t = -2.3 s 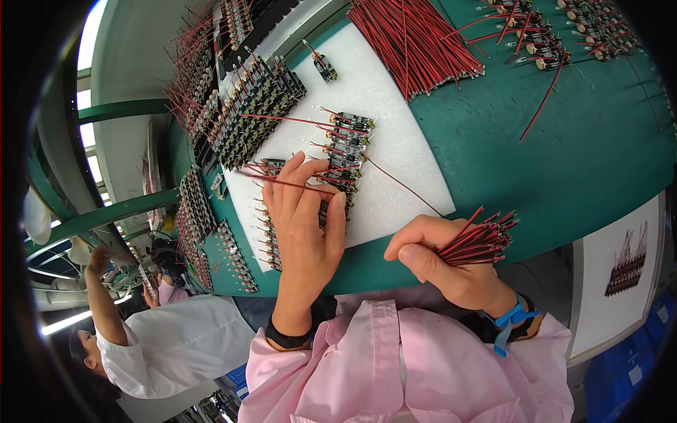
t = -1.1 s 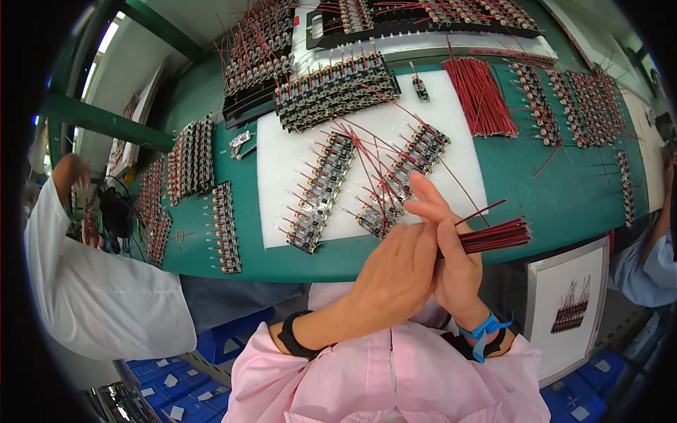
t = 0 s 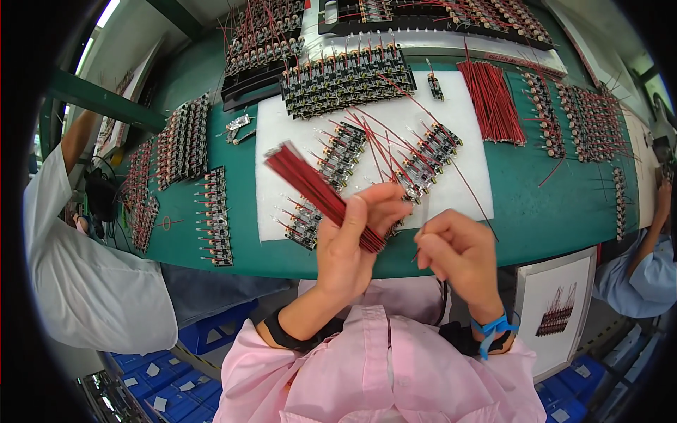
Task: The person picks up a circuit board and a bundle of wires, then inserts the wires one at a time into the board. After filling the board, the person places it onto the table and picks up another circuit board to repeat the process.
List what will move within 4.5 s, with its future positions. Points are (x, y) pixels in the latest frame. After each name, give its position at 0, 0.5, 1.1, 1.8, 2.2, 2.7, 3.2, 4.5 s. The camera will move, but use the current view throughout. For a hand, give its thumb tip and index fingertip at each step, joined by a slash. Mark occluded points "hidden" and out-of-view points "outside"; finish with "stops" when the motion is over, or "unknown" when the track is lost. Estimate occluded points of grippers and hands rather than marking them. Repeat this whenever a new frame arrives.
bundle of red wires: (324, 199) (395, 211) (389, 206) (370, 217) (338, 217) (412, 224) (399, 222) (438, 275)
single red wire: hidden (451, 194) (467, 184) (437, 206) (502, 191) (486, 190) (456, 174) (463, 190)
left hand: (356, 199)/(393, 197) (410, 234)/(410, 234) (407, 233)/(406, 232) (390, 248)/(387, 252) (385, 253)/(387, 253) (417, 238)/(420, 232) (414, 243)/(416, 238) (402, 273)/(411, 256)
right hand: (422, 240)/(422, 241) (432, 221)/(430, 223) (421, 227)/(421, 227) (460, 222)/(461, 209) (458, 219)/(454, 208) (434, 225)/(426, 224) (428, 235)/(429, 233) (426, 262)/(432, 254)

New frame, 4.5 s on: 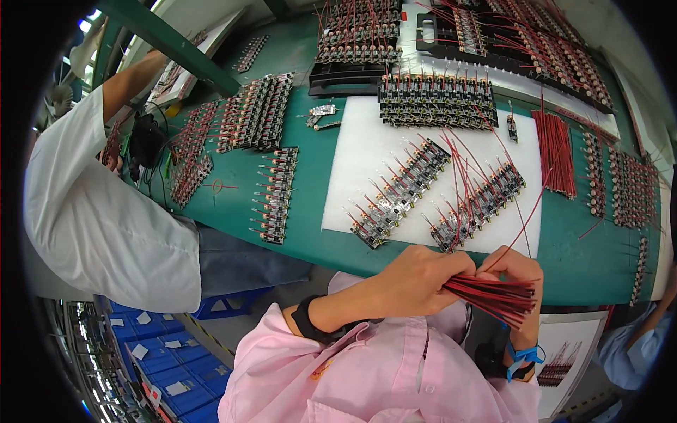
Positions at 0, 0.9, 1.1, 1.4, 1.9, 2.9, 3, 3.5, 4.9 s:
bundle of red wires: (484, 295) (498, 268) (536, 236) (550, 214) (550, 213) (539, 251) (542, 260) (511, 298) (441, 237)
circuit board strip with LEDs: (251, 53) (251, 53) (251, 53) (251, 53) (272, 48) (226, 28) (219, 35) (269, 192) (277, 186)
single red wire: (524, 225) hidden hidden hidden hidden hidden hidden (546, 236) (415, 206)
left hand: (454, 287)/(466, 274) (389, 292)/(375, 280) (230, 115)/(224, 118) (228, 62)/(229, 60) (262, 63)/(260, 61) (204, 50)/(199, 58) (196, 58)/(192, 67) (250, 227)/(247, 227) (431, 294)/(426, 291)
right hand: (478, 281)/(485, 275) (519, 260)/(517, 265) (554, 236)/(551, 242) (555, 228)/(553, 236) (557, 213)/(559, 231) (546, 264)/(550, 266) (546, 274)/(550, 274) (511, 319)/(510, 315) (407, 278)/(408, 281)

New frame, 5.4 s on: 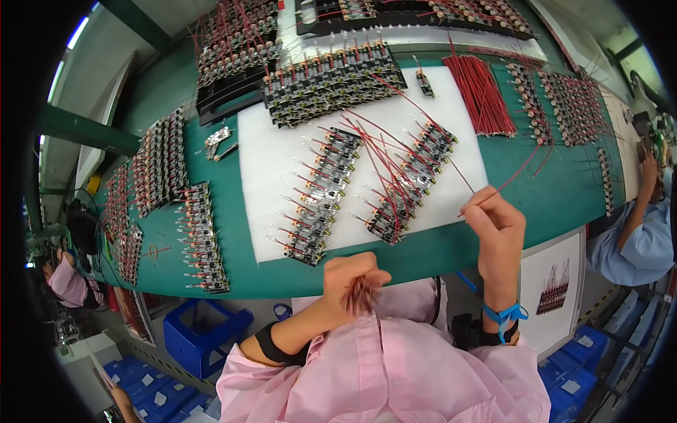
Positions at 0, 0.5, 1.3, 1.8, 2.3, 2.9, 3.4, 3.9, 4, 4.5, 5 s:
bundle of red wires: (361, 293) (390, 240) (400, 306) (396, 314) (396, 314) (393, 313) (391, 314) (388, 314) (389, 314) (355, 283) (382, 254)
single red wire: (501, 185) (457, 188) (469, 192) (452, 145) (447, 154) (441, 165) (442, 163) (435, 163) (431, 156) (441, 126) (449, 97)
left hand: (377, 275)/(378, 279) (409, 247)/(407, 239) (393, 272)/(392, 262) (398, 277)/(394, 270) stops
right hand: (473, 212)/(471, 218) (424, 234)/(424, 235) (425, 244)/(426, 238) (438, 186)/(438, 179) unknown

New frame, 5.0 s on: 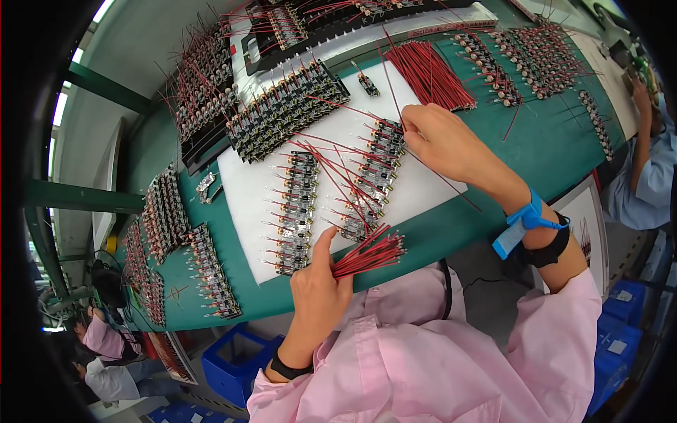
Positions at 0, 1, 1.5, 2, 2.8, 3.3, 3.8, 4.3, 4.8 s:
bundle of red wires: (365, 257) (341, 226) (354, 233) (373, 256) (356, 253) (341, 314) stops
circuit board strip with long wires: (376, 180) (360, 184) (360, 184) (360, 184) (360, 184) (368, 186) stops
single red wire: (390, 90) (362, 134) (354, 135) (351, 143) (345, 139) (359, 129) stops
left hand: (344, 267)/(331, 229) (351, 233)/(349, 221) (361, 234)/(362, 229) (370, 238)/(362, 225) (368, 243)/(363, 231) (369, 279)/(367, 272) stops
right hand: (414, 134)/(419, 131) (370, 222)/(371, 213) (365, 220)/(375, 215) (370, 220)/(379, 215) (379, 219)/(379, 207) (385, 178)/(387, 175) stops

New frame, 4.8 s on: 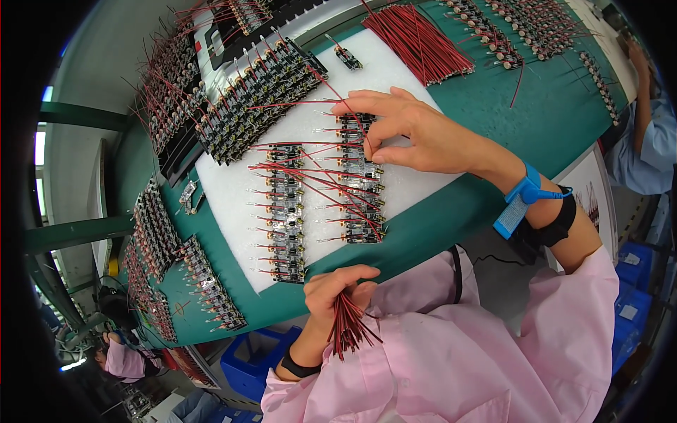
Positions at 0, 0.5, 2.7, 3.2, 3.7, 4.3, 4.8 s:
bundle of red wires: (348, 319) (348, 322) hidden (350, 323) (349, 323) (353, 321) (366, 314)
single red wire: (345, 104) hidden (348, 123) (348, 116) (343, 120) hidden hidden

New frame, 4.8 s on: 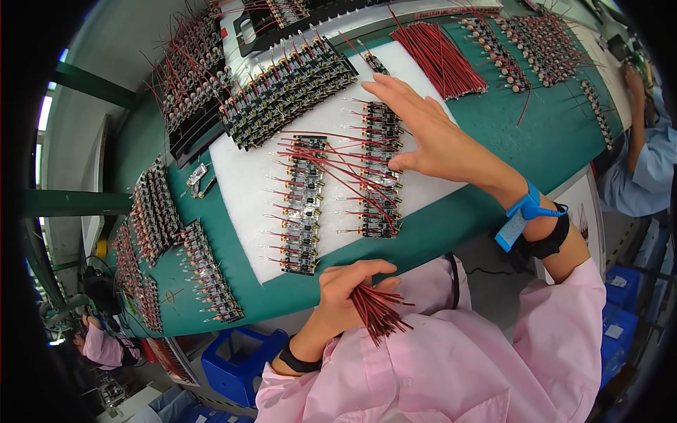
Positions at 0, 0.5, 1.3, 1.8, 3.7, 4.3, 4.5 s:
bundle of red wires: (374, 309) (381, 305) (380, 309) (350, 228) (349, 294) (339, 279) (339, 243)
single red wire: hidden (443, 157) (478, 154) (419, 109) (388, 87) (420, 83) (421, 132)
left hand: (396, 280)/(390, 266) (399, 280)/(394, 269) (395, 284)/(391, 274) (377, 234)/(377, 219) (391, 267)/(390, 249) (383, 258)/(382, 243) (370, 238)/(371, 227)
right hand: (398, 158)/(373, 92) (428, 130)/(420, 91) (440, 121)/(424, 118) (410, 145)/(404, 162) (403, 120)/(404, 118) (407, 151)/(410, 150) (393, 212)/(396, 211)

